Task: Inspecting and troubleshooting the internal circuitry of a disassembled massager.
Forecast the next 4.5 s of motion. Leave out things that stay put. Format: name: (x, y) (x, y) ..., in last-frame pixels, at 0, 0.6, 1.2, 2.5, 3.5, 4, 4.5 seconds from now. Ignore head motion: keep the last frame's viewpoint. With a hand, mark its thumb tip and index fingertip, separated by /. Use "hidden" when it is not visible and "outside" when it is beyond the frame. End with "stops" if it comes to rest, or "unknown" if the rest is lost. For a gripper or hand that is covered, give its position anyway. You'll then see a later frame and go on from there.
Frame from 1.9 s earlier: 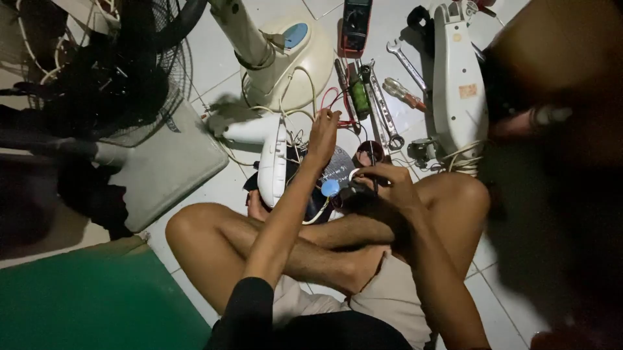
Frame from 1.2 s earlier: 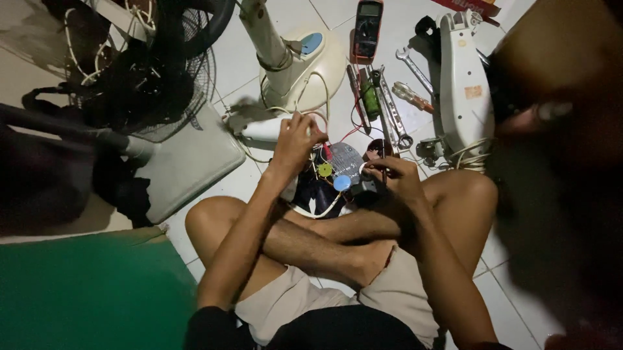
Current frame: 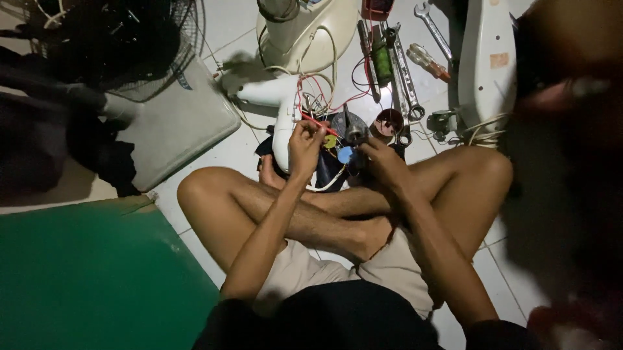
red multimeter probe: (319, 125) (330, 130) stops
black multimeter probe: (373, 148) (389, 131) (380, 133) (374, 129) stops
left hand: (323, 127)/(314, 126) (340, 132)/(333, 125) (340, 135)/(337, 127) stops
right hand: (366, 158)/(354, 147) (384, 134)/(375, 128) (369, 137)/(366, 132) (365, 133)/(364, 127) stops

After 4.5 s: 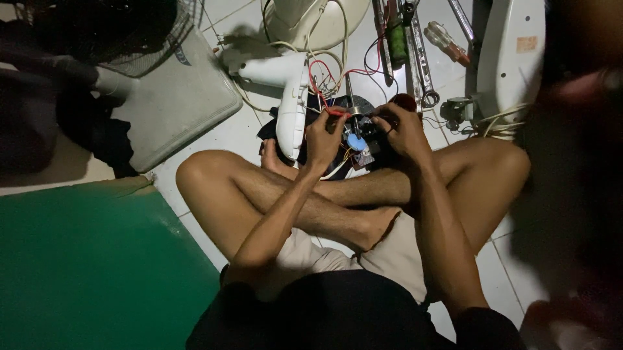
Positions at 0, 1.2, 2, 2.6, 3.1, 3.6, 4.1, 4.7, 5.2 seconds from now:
black multimeter probe: (384, 115) (383, 107) (380, 100) stops
right hand: (375, 120)/(375, 111) (376, 112)/(372, 103) (378, 97)/(371, 96) stops

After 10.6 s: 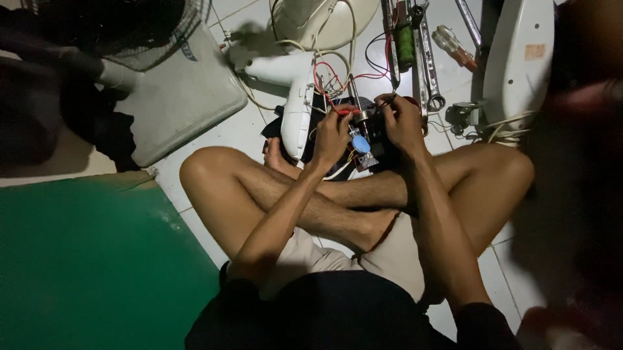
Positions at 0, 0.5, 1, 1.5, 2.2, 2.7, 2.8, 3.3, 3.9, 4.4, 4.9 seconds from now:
black multimeter probe: (386, 103) (385, 102) (385, 102) (386, 103) (386, 103) (388, 103) (391, 102) (387, 87) (386, 89) (379, 92) (376, 95)
left hand: (350, 115)/(355, 109) (351, 115)/(356, 109) (350, 115)/(354, 111) (348, 113)/(352, 109) (347, 112)/(352, 105) (348, 108)/(351, 102) (344, 103)/(344, 96) (341, 106)/(339, 103) stops
right hand: (382, 103)/(376, 102) (383, 103)/(376, 102) (384, 102)/(376, 102) (382, 101)/(375, 99) (380, 101)/(375, 97) (382, 100)/(377, 98) (385, 99)/(381, 96) (384, 86)/(384, 83) (383, 87)/(380, 85) (372, 93)/(372, 94) (369, 98)/(369, 97)

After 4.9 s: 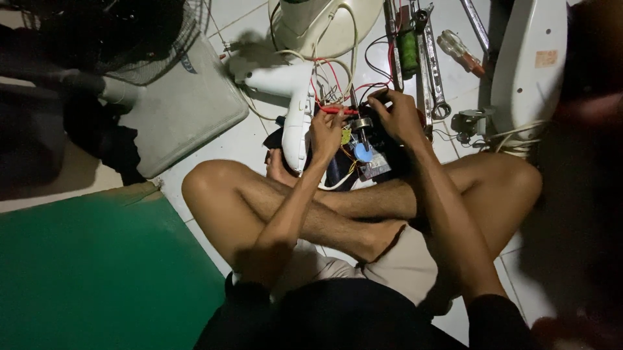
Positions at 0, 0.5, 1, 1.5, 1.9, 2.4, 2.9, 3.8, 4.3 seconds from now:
black multimeter probe: (378, 97) (379, 99) (379, 98) (378, 99) (378, 98) (378, 99) (375, 97) (372, 84) (373, 85)
right hand: (370, 100)/(370, 100) (371, 101)/(372, 100) (370, 102)/(372, 100) (370, 102)/(370, 100) (370, 101)/(370, 100) (369, 102)/(370, 100) (369, 102)/(369, 98) (365, 83)/(367, 83) (367, 84)/(368, 85)

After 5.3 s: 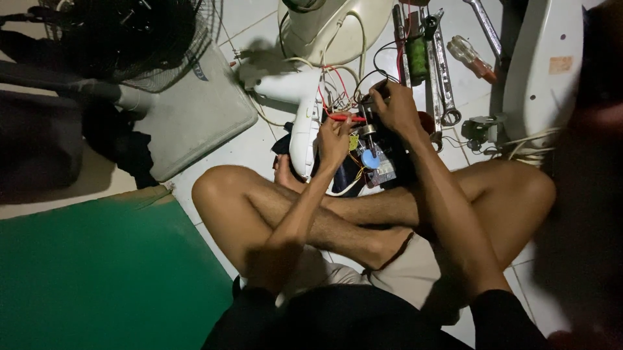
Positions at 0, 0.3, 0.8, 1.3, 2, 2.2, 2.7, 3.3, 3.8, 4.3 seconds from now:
black multimeter probe: (379, 92) (379, 92) (376, 87) (406, 92) (385, 116) stops
right hand: (372, 92)/(372, 93) (373, 91)/(373, 91) (373, 93)/(368, 84) (414, 90)/(408, 88) (383, 120)/(373, 114) stops

